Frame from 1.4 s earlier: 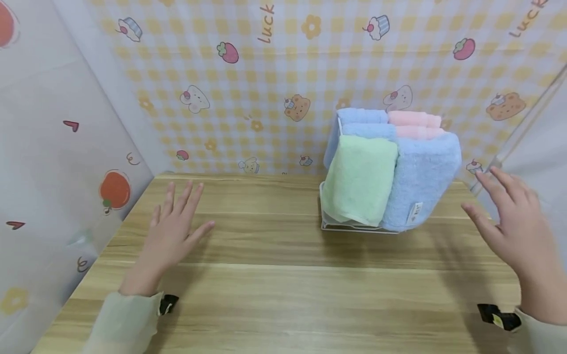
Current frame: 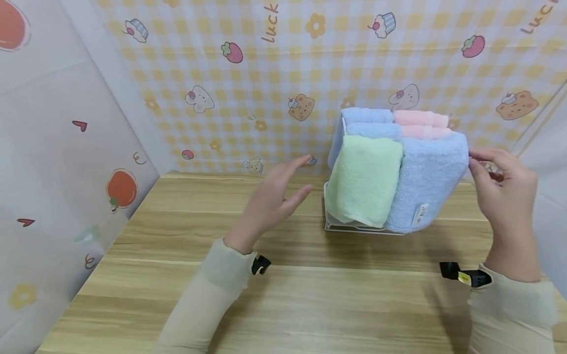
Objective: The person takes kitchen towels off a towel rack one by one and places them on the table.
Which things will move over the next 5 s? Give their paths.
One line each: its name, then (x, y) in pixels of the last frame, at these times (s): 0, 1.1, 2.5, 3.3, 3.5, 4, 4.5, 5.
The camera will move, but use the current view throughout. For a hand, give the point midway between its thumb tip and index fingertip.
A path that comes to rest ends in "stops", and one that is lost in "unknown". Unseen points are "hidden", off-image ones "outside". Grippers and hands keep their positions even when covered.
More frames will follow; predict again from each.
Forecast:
light green towel: (365, 180) (365, 181) (366, 180) (367, 176) (368, 167) (370, 160) (359, 143) (354, 136)
left hand: (309, 171) (355, 141) (363, 143) (362, 135) (359, 128) (356, 123) (328, 110) (320, 98)
right hand: (471, 153) (464, 152) (463, 155) (463, 156) (463, 156) (463, 156) (458, 154) (456, 157)

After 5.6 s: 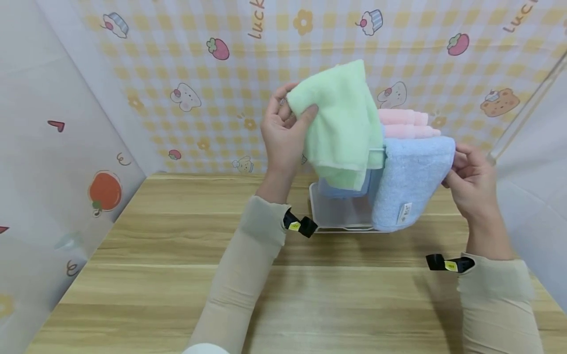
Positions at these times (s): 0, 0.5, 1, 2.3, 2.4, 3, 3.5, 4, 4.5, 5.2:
light green towel: (340, 125) (295, 96) (258, 120) (202, 182) (201, 187) (207, 201) stops
left hand: (304, 94) (250, 87) (234, 109) (184, 157) (183, 160) (189, 176) (187, 185) (192, 186) (201, 188) (252, 156)

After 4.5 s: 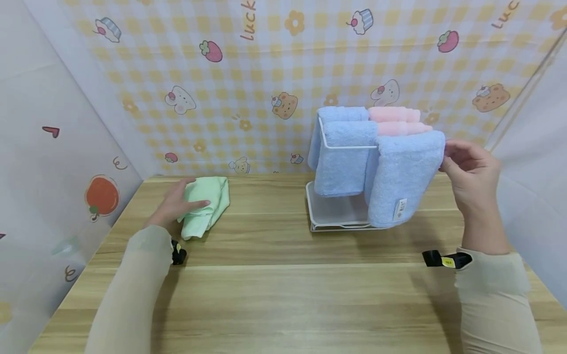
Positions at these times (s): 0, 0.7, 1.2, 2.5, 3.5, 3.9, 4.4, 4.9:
blue towel with white label: (404, 178) (404, 178) (404, 178) (409, 179) (394, 164) (388, 159) (385, 156) (377, 150)
left hand: (197, 190) (247, 157) (309, 150) (399, 148) (381, 139) (371, 137) (366, 132) (353, 129)

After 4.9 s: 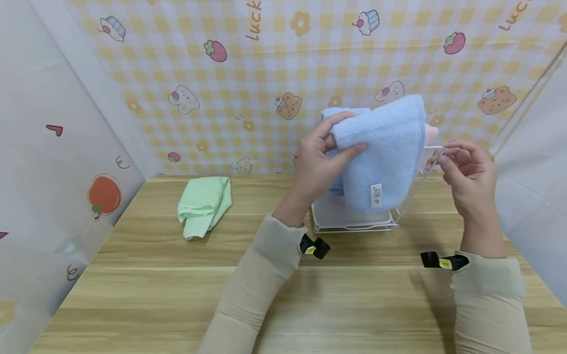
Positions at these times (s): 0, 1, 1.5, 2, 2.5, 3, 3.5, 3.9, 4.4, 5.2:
blue towel with white label: (383, 151) (396, 149) (357, 131) (303, 108) (266, 114) (262, 150) (257, 175) (252, 199) (241, 209) (240, 202)
left hand: (360, 130) (370, 125) (323, 112) (271, 102) (240, 105) (240, 124) (233, 146) (233, 168) (229, 179) (235, 176)

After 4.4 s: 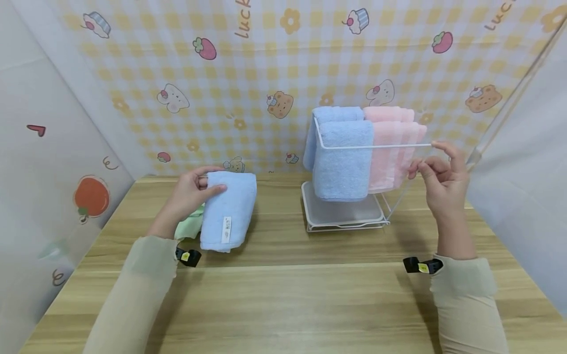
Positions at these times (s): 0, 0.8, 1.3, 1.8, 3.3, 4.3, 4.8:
blue towel with white label: (229, 210) (230, 204) (229, 203) (223, 198) stops
left hand: (221, 179) (227, 176) (224, 177) (215, 186) (246, 156) (319, 126) (329, 125)

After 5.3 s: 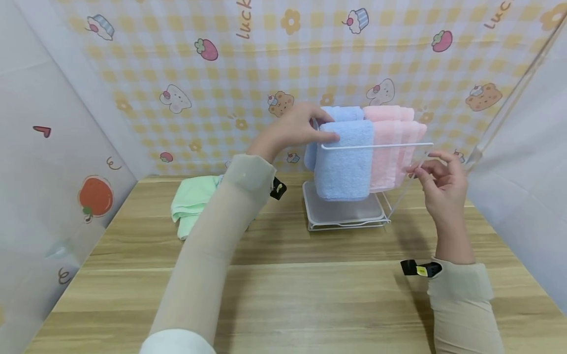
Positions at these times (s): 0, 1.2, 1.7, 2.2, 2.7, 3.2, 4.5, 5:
plain blue towel: (345, 160) (348, 151) (349, 138) (348, 133) (346, 126) (341, 120) (327, 101) (297, 94)
left hand: (335, 133) (339, 119) (334, 107) (323, 106) (318, 100) (308, 97) (285, 89) (249, 79)
right hand: (421, 160) (416, 166) (417, 167) (411, 168) stops

